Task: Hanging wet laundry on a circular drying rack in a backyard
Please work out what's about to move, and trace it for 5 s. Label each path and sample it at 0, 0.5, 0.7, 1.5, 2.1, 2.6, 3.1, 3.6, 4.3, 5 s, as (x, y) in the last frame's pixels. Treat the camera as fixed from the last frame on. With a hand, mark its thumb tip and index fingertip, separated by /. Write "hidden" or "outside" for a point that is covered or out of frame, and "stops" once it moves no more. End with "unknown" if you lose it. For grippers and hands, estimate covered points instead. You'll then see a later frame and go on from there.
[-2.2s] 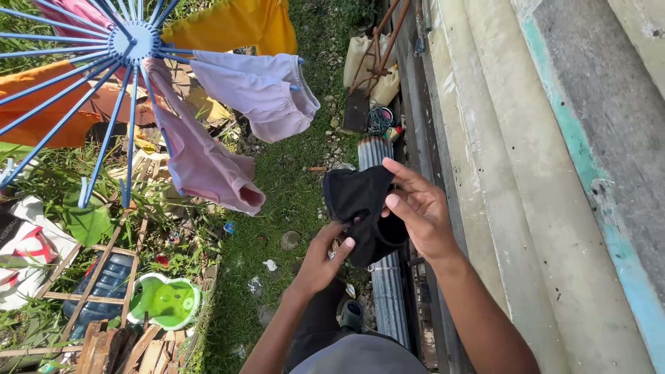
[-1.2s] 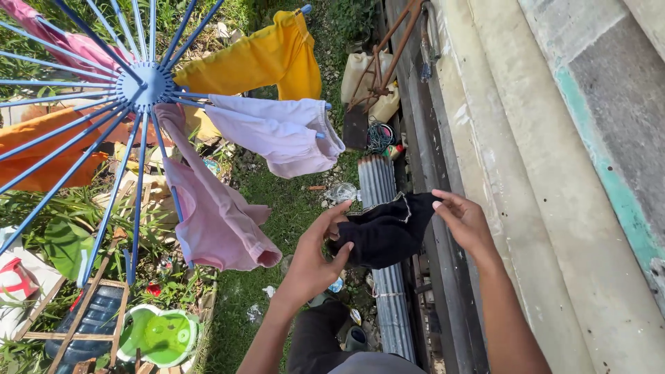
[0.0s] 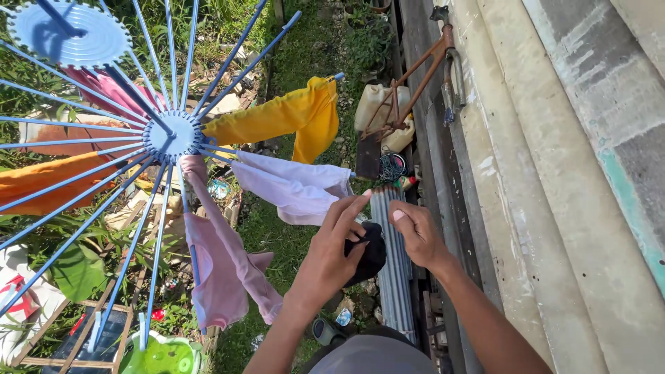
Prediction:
black underwear: (367, 252) (348, 250) (355, 219) (384, 142) (373, 121) (359, 115) (362, 116) (367, 115) (389, 111) (385, 115)
blue circular drying rack: (173, 136) (173, 136) (173, 136) (173, 136) (173, 136) (173, 136) (173, 136) (180, 136) (185, 128) (184, 130)
left hand: (358, 245)/(370, 194) (353, 234)/(344, 180) (357, 226)/(330, 169) (355, 163)/(357, 158) (329, 145)/(327, 141) (339, 144)/(332, 136) (351, 154)/(346, 145) (340, 161)/(338, 154) (317, 182)/(311, 178) (279, 228)/(267, 226)
right hand: (394, 217)/(391, 229) (367, 208)/(355, 219) (379, 195)/(372, 205) (401, 107)/(386, 114) (377, 79)/(386, 89) (356, 84)/(359, 95) (358, 87)/(345, 95) (367, 75)/(355, 85) (375, 69)/(367, 86) (373, 77)/(368, 95)

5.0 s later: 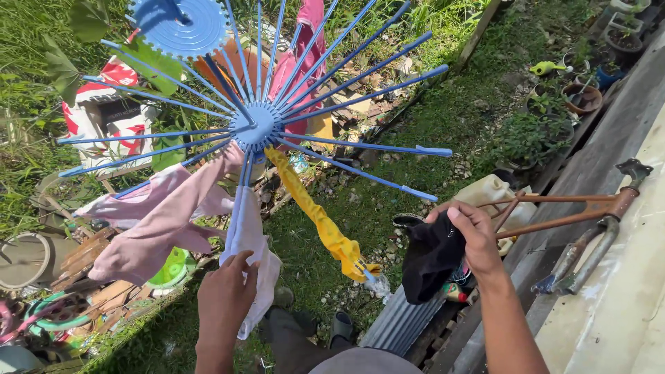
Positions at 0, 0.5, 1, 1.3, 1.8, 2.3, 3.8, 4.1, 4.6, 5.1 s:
black underwear: (431, 256) (440, 258) (411, 263) (387, 277) (379, 265) (419, 252) (413, 277) (456, 272) (483, 252) (404, 238)
blue circular drying rack: (256, 126) (259, 131) (261, 139) (260, 140) (260, 140) (260, 140) (260, 154) (261, 152) (258, 148) (263, 148)
left hand: (256, 266)/(252, 254) (209, 261)/(202, 251) (201, 252)/(192, 236) (289, 256)/(286, 232) (361, 269)/(361, 248) (334, 269)/(335, 248) (381, 241)/(396, 215) (376, 240)/(392, 212) (372, 239)/(383, 204) (380, 256)/(387, 191)
right hand: (449, 210)/(432, 221) (457, 211)/(441, 222) (418, 224)/(413, 241) (393, 236)/(381, 247) (386, 237)/(368, 233) (441, 219)/(424, 215) (447, 252)/(434, 257) (497, 265)/(492, 259) (523, 256)/(524, 242) (421, 236)/(416, 229)

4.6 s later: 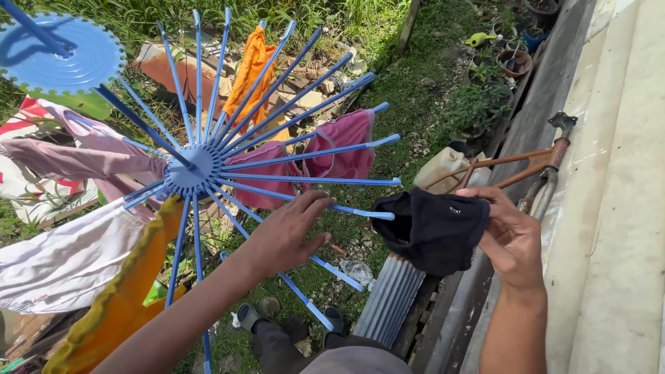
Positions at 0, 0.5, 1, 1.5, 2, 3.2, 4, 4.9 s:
black underwear: (434, 230) (358, 231) (340, 238) (339, 237) (348, 243) (401, 207) (409, 206) (388, 199)
blue circular drying rack: (191, 168) (195, 168) (193, 166) (191, 163) (193, 162) (197, 163) (206, 161) (199, 165)
left hand: (330, 237)/(335, 201) (339, 253)/(334, 188) (329, 231)/(332, 213) (329, 227)/(333, 217) (340, 235)/(345, 222) (330, 232)/(326, 236) (331, 235)/(328, 238) (330, 238)/(332, 236)
right hand: (469, 226)/(468, 212) (374, 226)/(368, 220) (357, 234)/(351, 225) (356, 238)/(350, 225) (357, 252)/(356, 225) (414, 199)/(421, 172) (421, 204)/(424, 180) (397, 195)/(399, 169)

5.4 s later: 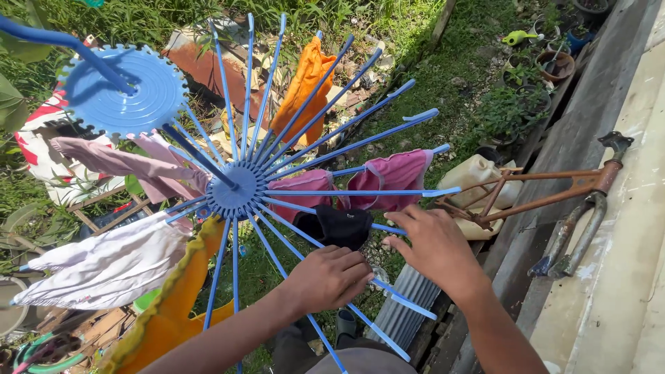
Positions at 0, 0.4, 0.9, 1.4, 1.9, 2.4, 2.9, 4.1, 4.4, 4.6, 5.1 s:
black underwear: (335, 226) (329, 226) (336, 225) (323, 234) (309, 229) (310, 227) (313, 228) (317, 218) stops
left hand: (370, 278)/(368, 273) (368, 270)/(366, 266) (328, 225)/(333, 210) (302, 217)/(307, 213) (286, 213)/(290, 208) (286, 210)/(288, 207) (287, 207)/(289, 206) (333, 250)/(337, 239) (331, 273)/(337, 262) (315, 302)/(319, 289) (254, 343)/(251, 314)
right hand: (386, 240)/(386, 215) (357, 229)/(358, 211) (353, 231)/(352, 219) (351, 235)/(351, 224) (350, 233)/(350, 223) (350, 228)/(349, 219) (359, 225)/(356, 217) (385, 237)/(382, 224) (393, 251)/(392, 238) (391, 264)/(388, 249) (366, 273)/(362, 258)

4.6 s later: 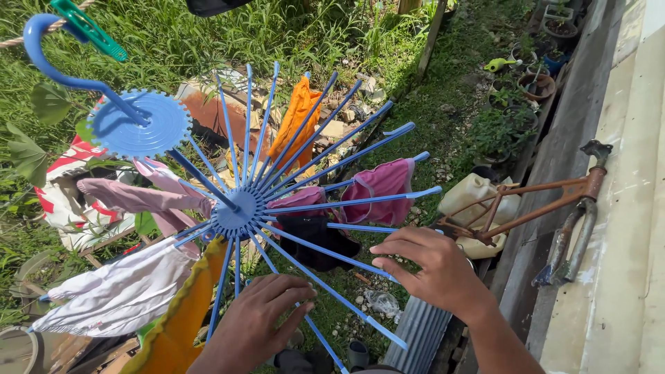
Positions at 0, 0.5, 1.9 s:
left hand: (310, 307)/(314, 295) (256, 355)/(252, 327) outside/(302, 369)
right hand: (376, 263)/(373, 250) (353, 274)/(349, 260) (265, 361)/(262, 335)

